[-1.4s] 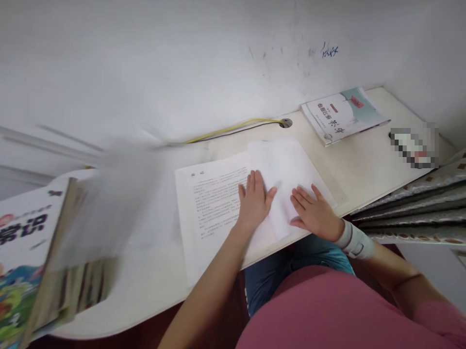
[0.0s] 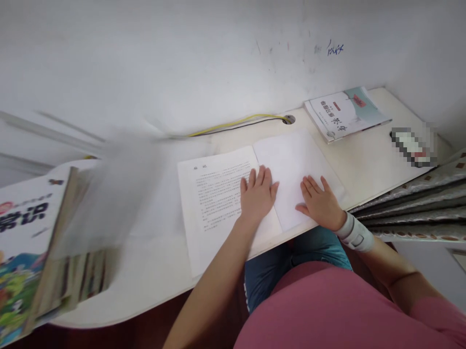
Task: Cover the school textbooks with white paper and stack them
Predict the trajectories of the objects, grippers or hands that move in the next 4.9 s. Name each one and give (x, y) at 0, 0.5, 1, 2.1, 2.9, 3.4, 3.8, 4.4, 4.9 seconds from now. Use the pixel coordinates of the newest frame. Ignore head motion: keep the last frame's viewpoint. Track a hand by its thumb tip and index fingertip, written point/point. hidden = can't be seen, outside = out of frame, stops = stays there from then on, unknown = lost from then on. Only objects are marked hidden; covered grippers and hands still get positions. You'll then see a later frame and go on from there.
pink history textbook: (260, 194) (264, 195) (264, 194) (259, 197) (299, 166) (302, 173) stops
clear plastic book cover: (167, 217) (167, 217) (169, 214) hidden (172, 221) (204, 214) stops
left hand: (276, 183)/(268, 168) (230, 194)/(210, 181) (210, 207)/(186, 197) unknown
right hand: (297, 205)/(300, 183) (286, 205)/(291, 182) (290, 202)/(296, 180) (278, 207)/(281, 183) (317, 144)/(304, 135) (327, 169)/(320, 155) (339, 161)/(335, 149) (338, 158)/(334, 147) (335, 157)/(329, 145)

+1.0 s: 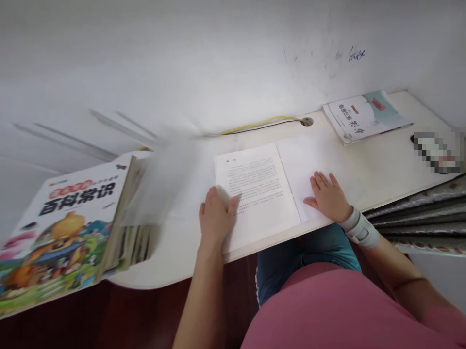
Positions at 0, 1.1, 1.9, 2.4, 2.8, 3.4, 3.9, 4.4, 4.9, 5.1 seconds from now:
pink history textbook: (280, 191) (277, 192) (316, 165) (318, 173) (321, 173) (321, 173) (319, 174) (316, 169) (319, 173) (309, 171)
clear plastic book cover: (200, 202) hidden (206, 205) (232, 201) stops
right hand: (305, 200)/(311, 180) (294, 203)/(297, 181) (335, 145)/(322, 137) (343, 170)/(336, 157) (355, 164)/(351, 152) (354, 160)/(350, 150) (351, 159)/(345, 147) (337, 175)/(332, 158) (330, 191)/(321, 165) (288, 198)/(282, 179)

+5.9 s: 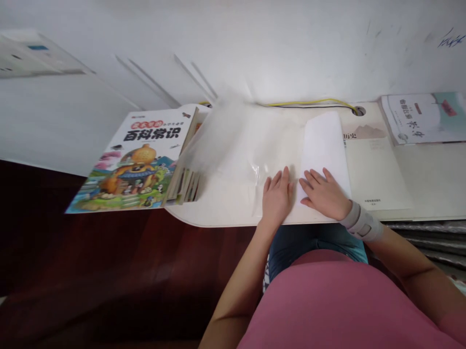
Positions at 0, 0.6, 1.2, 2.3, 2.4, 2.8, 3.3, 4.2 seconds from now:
pink history textbook: (348, 163) (343, 165) (340, 166) (338, 171) (337, 171) (338, 170) (339, 172) (341, 173)
clear plastic book cover: (275, 165) (276, 165) (276, 167) (273, 165) (274, 165) (274, 163) (274, 164) (284, 170)
left hand: (291, 183)/(287, 169) (294, 190)/(293, 172) (299, 193)/(301, 185) (297, 192)/(299, 179) (303, 195)/(302, 184) (302, 194)/(303, 185) (301, 193)/(302, 184) (318, 203)/(312, 174)
right hand: (302, 199)/(299, 180) (299, 207)/(299, 188) (331, 163)/(327, 152) (300, 155)/(293, 146) (300, 150)/(292, 143) (292, 140)/(289, 130) (294, 147)/(288, 140) (333, 178)/(331, 153)

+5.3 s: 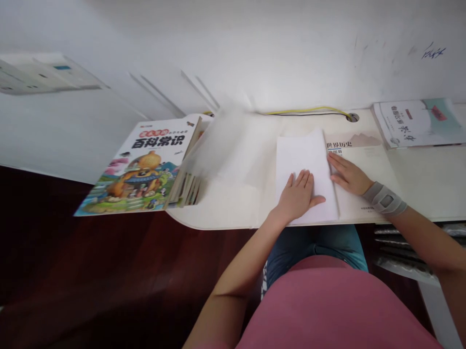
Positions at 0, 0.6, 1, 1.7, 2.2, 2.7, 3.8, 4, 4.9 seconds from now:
pink history textbook: (331, 176) (328, 178) (325, 176) (325, 177) (326, 177) (325, 177) (336, 185) (349, 160) (336, 172)
clear plastic book cover: (274, 177) (268, 180) (265, 180) (264, 182) (263, 183) (262, 184) (298, 183) (337, 156) (332, 170)
left hand: (324, 199)/(311, 175) (315, 204)/(306, 180) (307, 204)/(299, 181) (337, 205)/(325, 179) (327, 201)/(312, 179) (323, 203)/(309, 180) (293, 171)/(301, 169) (344, 178)/(345, 157) (329, 170)/(328, 156)
right hand: (331, 178)/(325, 156) (330, 181)/(325, 157) (330, 182)/(325, 158) (329, 182)/(320, 169) (314, 163)/(313, 147) (314, 167)/(314, 150) (334, 217)/(328, 197) (364, 200)/(361, 194) (355, 178)/(355, 163)

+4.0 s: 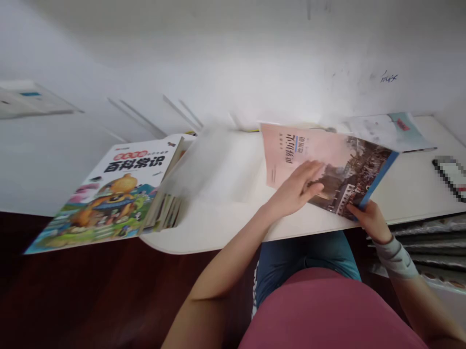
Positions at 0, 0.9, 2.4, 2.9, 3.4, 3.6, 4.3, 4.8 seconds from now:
pink history textbook: (328, 170) (320, 181) (315, 187) (315, 186) (308, 182) stops
clear plastic book cover: (317, 167) (316, 180) (311, 184) (311, 183) (307, 180) (309, 181) (306, 182) (304, 181)
left hand: (321, 187)/(323, 167) (313, 180)/(311, 167) (280, 158)/(273, 148) (313, 167)/(303, 158) (306, 165)/(300, 154) (309, 163)/(301, 153) (283, 167)/(273, 158) (266, 159)/(255, 150)
right hand: (346, 206)/(344, 201) (338, 186)/(337, 172) (344, 150)/(342, 144) (346, 148)/(345, 139) (310, 165)/(311, 155) (322, 159)/(324, 151) (321, 163)/(320, 153) (321, 161)/(320, 153)

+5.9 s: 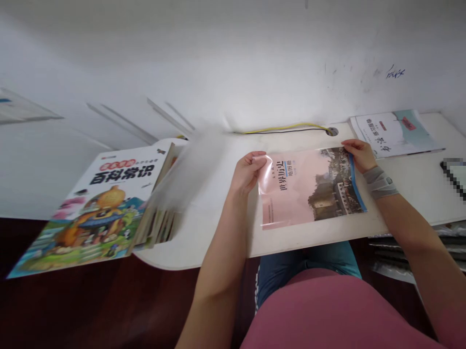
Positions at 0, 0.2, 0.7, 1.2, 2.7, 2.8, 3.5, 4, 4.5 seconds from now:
left hand: (267, 160)/(264, 156) (267, 160)/(265, 158) (266, 160)/(265, 163) (267, 164)/(267, 163) (284, 155)/(280, 156) (283, 155)/(279, 156) (280, 155)/(279, 155) (284, 155)/(278, 158) (269, 155)/(267, 164)
right hand: (343, 146)/(341, 144) (344, 148)/(342, 145) (344, 152)/(346, 151) (339, 152)/(340, 154) (317, 155)/(324, 157) (320, 154)/(328, 156) (290, 176)/(290, 162) (327, 164)/(330, 151) (326, 165)/(329, 152)

